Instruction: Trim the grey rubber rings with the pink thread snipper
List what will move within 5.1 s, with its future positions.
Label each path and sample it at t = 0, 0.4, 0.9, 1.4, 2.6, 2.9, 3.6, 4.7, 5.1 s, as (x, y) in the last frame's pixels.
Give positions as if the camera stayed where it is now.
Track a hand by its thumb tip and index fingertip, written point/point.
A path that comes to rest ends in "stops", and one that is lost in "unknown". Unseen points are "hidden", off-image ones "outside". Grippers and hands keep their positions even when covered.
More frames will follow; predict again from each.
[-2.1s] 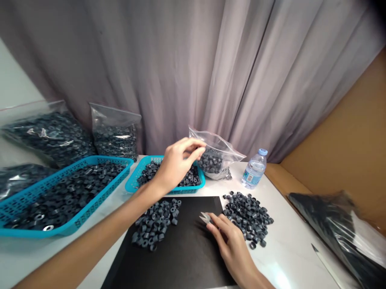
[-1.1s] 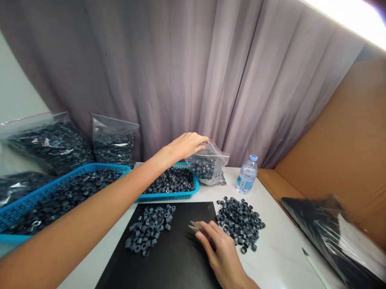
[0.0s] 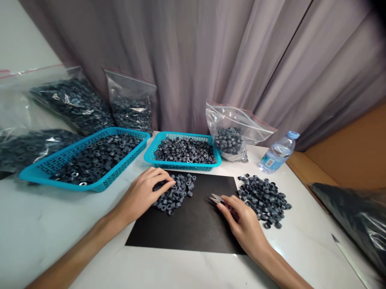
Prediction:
pink thread snipper: (218, 201) (219, 202) (218, 201) (222, 201) (223, 217) (224, 212) (227, 213) stops
left hand: (175, 183)/(174, 186) (177, 176)/(178, 175) (183, 185)/(182, 182) (185, 190)/(186, 186) (206, 219)/(208, 219) (204, 211)/(203, 213) (203, 213)/(202, 222) (205, 218)/(209, 209) (207, 220)/(211, 212)
right hand: (221, 206)/(218, 203) (222, 206)/(218, 203) (222, 205)/(218, 202) (222, 207)/(221, 204) (214, 219)/(213, 219) (216, 214)/(214, 215) (219, 213)/(215, 213) (218, 213)/(216, 214) (217, 214)/(216, 218)

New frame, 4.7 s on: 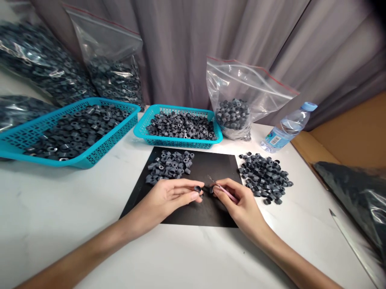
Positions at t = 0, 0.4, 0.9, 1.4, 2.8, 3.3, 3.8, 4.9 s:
pink thread snipper: (223, 190) (222, 191) (218, 183) (210, 194) (209, 193) (210, 193) (211, 192) (228, 180)
grey rubber ring: (198, 189) (201, 192) (201, 192) (201, 194) (200, 193) (200, 193) (201, 193) (189, 179)
left hand: (200, 195)/(205, 185) (202, 197)/(206, 189) (202, 198)/(205, 190) (204, 201)/(207, 192) (205, 199)/(208, 191) (205, 198)/(207, 189) (206, 198)/(207, 190) (192, 177)/(197, 176)
right hand: (214, 189)/(211, 191) (214, 191)/(212, 194) (219, 189)/(212, 188) (216, 199)/(205, 188) (215, 198)/(205, 188) (216, 198)/(205, 188) (217, 195)/(206, 187) (223, 182)/(223, 183)

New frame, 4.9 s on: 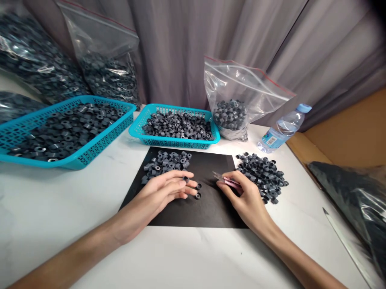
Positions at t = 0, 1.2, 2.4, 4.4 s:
pink thread snipper: (226, 181) (217, 190) (211, 199) (205, 183)
grey rubber ring: (186, 180) hidden (190, 204) hidden
left hand: (189, 178)/(194, 177) (196, 189)/(196, 194) (194, 183)/(205, 203) unknown
right hand: (220, 183)/(220, 183) (209, 195)/(211, 189) (209, 199)/(198, 192) (206, 187)/(203, 195)

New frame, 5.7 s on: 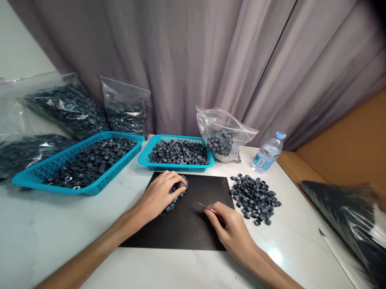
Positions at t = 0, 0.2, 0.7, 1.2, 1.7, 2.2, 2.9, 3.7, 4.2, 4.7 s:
pink thread snipper: (209, 209) (211, 205) (219, 200) (215, 205) (238, 205) (230, 204) (232, 201) (226, 208) (207, 215) (202, 222)
handful of grey rubber rings: hidden (182, 178) (195, 206) (194, 207) (201, 204) (203, 205) (201, 204) (184, 200) (183, 195) (182, 190)
left hand: (186, 187)/(187, 186) (185, 179)/(186, 180) (199, 208)/(206, 206) (191, 208)/(203, 201) (203, 209)/(206, 203) (205, 210)/(210, 203) (205, 210)/(208, 203) (190, 188)/(189, 194) (183, 217)/(190, 209) (186, 188)/(183, 201)
right hand: (208, 210)/(206, 219) (210, 207)/(207, 217) (217, 202)/(210, 204) (212, 207)/(209, 206) (216, 207)/(220, 213) (213, 208)/(213, 211) (216, 207)/(212, 210) (216, 206)/(207, 203) (203, 213)/(194, 201) (204, 218)/(191, 210)

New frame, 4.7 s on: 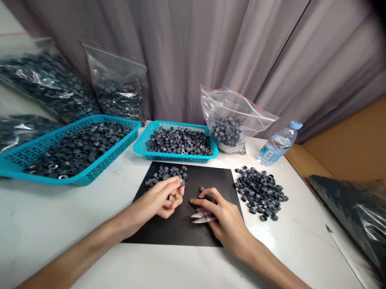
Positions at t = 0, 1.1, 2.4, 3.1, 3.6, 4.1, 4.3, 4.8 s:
pink thread snipper: (204, 217) (225, 214) (223, 227) (229, 218) (238, 206) (218, 198) (220, 200) (220, 211)
handful of grey rubber rings: (182, 184) (203, 208) (192, 225) (193, 218) (196, 217) (188, 221) (188, 217) (188, 217)
grey rubber ring: (201, 189) (201, 189) (201, 189) (201, 189) (201, 189) (207, 196) (209, 197) (198, 214)
left hand: (187, 181)/(184, 196) (205, 198)/(203, 214) (203, 201)/(206, 218) (198, 201)/(204, 208) (202, 202)/(207, 213) (205, 205)/(203, 213) (200, 202)/(204, 210) (197, 201)/(202, 208)
right hand: (206, 212)/(192, 205) (209, 210)/(206, 208) (206, 223)/(197, 211) (209, 215)/(205, 212) (220, 201)/(210, 201) (212, 197)/(204, 195) (212, 199)/(207, 195) (207, 211)/(202, 207)

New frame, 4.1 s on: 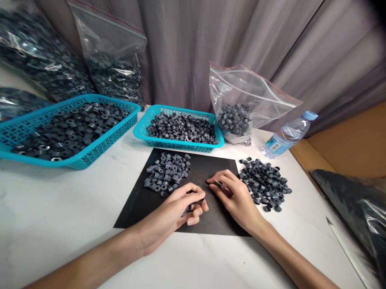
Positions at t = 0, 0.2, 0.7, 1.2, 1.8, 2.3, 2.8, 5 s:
pink thread snipper: (220, 186) (223, 189) (224, 200) (232, 186) (229, 185) (230, 186) (226, 185) (217, 182)
handful of grey rubber rings: (190, 208) (190, 204) (190, 205) (191, 200) (191, 198) (191, 199) (190, 199) hidden
grey rubber ring: (209, 184) (212, 186) (201, 202) (203, 196) (204, 193) (203, 194) (200, 196) hidden
left hand: (208, 192)/(206, 201) (203, 190)/(207, 198) (200, 189)/(204, 196) (201, 188)/(211, 193) (199, 186)/(213, 189) (200, 188)/(213, 190) (202, 186)/(207, 195) unknown
right hand: (214, 185)/(206, 183) (215, 188)/(210, 183) (210, 199)/(205, 195) (221, 185)/(213, 184) (222, 184)/(213, 185) (222, 184)/(214, 186) (220, 185)/(213, 187) (216, 183)/(209, 192)

